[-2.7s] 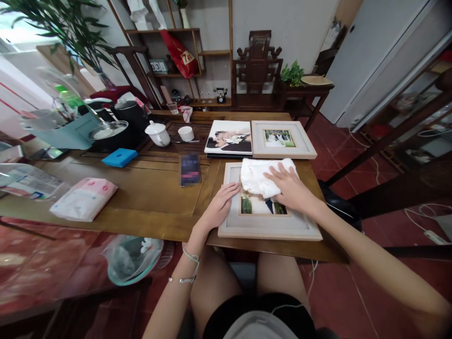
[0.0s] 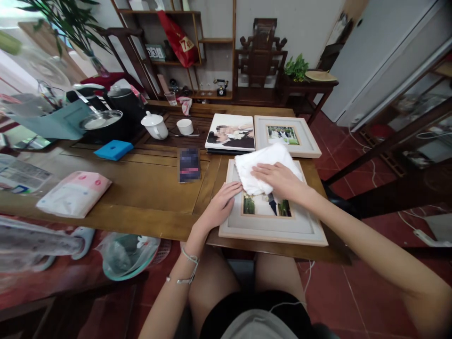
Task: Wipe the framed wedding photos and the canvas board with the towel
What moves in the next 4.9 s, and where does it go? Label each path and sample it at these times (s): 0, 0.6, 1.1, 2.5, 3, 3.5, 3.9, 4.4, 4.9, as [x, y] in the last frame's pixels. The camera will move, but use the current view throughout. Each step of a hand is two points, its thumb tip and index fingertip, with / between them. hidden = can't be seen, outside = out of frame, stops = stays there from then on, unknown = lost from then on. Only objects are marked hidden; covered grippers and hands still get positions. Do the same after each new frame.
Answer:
white towel: [265, 169] [285, 232] [276, 166] [270, 219] [298, 185] [287, 178] [304, 185] [295, 199] [260, 222]
right hand: [275, 180]/[252, 174] [296, 244]/[267, 231] [275, 182]/[265, 162] [297, 232]/[262, 223] [305, 203]/[283, 188] [303, 195]/[277, 178] [309, 201]/[290, 188] [304, 222]/[278, 200] [242, 236]/[236, 220]

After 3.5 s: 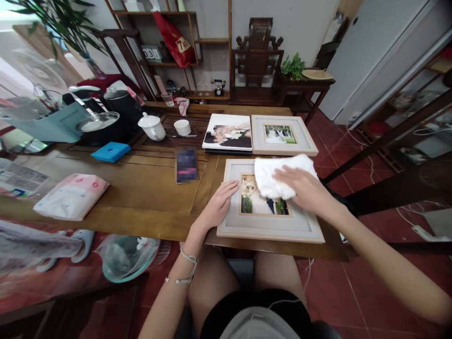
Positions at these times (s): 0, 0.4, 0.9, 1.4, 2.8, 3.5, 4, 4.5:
white towel: [284, 176] [300, 183] [292, 197] [257, 220] [269, 168] [276, 164] [267, 209] [262, 202]
right hand: [299, 193]/[273, 177] [305, 199]/[287, 186] [301, 219]/[275, 199] [240, 235]/[234, 219] [277, 183]/[256, 181] [270, 178]/[260, 165] [286, 223]/[256, 214] [262, 220]/[245, 216]

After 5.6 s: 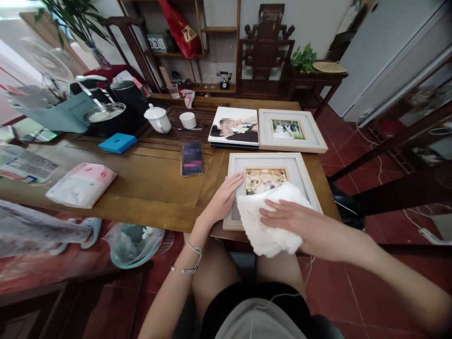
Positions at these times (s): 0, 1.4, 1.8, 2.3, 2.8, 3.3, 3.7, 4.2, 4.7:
white towel: [273, 217] [288, 156] [259, 230] [283, 159] [291, 237] [270, 154] [289, 238] [302, 183] [284, 166]
right hand: [297, 236]/[260, 221] [285, 175]/[275, 155] [288, 244]/[250, 227] [291, 175]/[272, 158] [326, 251]/[279, 230] [271, 170]/[259, 153] [322, 247]/[275, 232] [323, 205]/[296, 185] [298, 184]/[280, 165]

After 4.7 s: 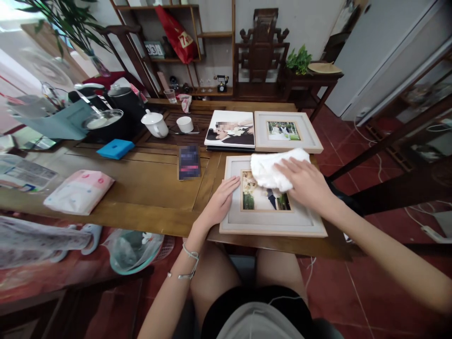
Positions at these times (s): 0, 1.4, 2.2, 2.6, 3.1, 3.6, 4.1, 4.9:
white towel: [280, 169] [251, 165] [287, 184] [272, 197] [296, 165] [277, 224] [288, 162] [294, 156]
right hand: [295, 186]/[276, 168] [258, 180]/[235, 172] [305, 200]/[272, 192] [284, 215]/[255, 202] [306, 183]/[283, 162] [291, 248]/[252, 226] [289, 180]/[282, 160] [293, 175]/[284, 155]

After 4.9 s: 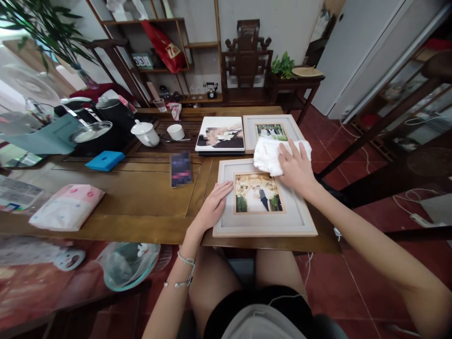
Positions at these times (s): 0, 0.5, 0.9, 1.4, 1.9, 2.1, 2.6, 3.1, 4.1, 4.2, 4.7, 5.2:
white towel: [281, 156] [273, 230] [281, 155] [279, 223] [269, 169] [259, 212] [268, 169] [246, 169] [263, 250] [263, 231] [282, 159] [280, 206]
right hand: [281, 174]/[272, 156] [294, 245]/[264, 228] [281, 171]/[273, 154] [296, 239]/[263, 221] [264, 187]/[255, 174] [270, 231]/[247, 221] [278, 181]/[267, 166] [257, 182]/[241, 180] [276, 273]/[246, 257] [288, 248]/[254, 233] [285, 174]/[273, 160] [296, 219]/[270, 207]

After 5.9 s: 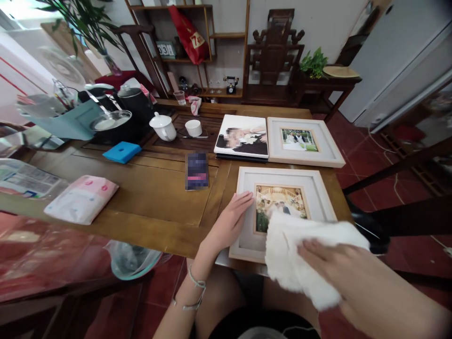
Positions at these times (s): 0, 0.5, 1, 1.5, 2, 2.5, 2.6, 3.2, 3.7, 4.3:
white towel: [312, 252] [304, 165] [311, 250] [306, 181] [286, 250] [316, 190] [312, 177] [311, 241] [265, 182] [312, 182]
right hand: [340, 277]/[293, 250] [308, 184]/[299, 170] [333, 270]/[297, 251] [302, 191]/[294, 174] [293, 282]/[260, 258] [332, 207]/[303, 190] [323, 194]/[300, 177] [341, 258]/[298, 238] [271, 195]/[253, 184] [306, 197]/[296, 186]

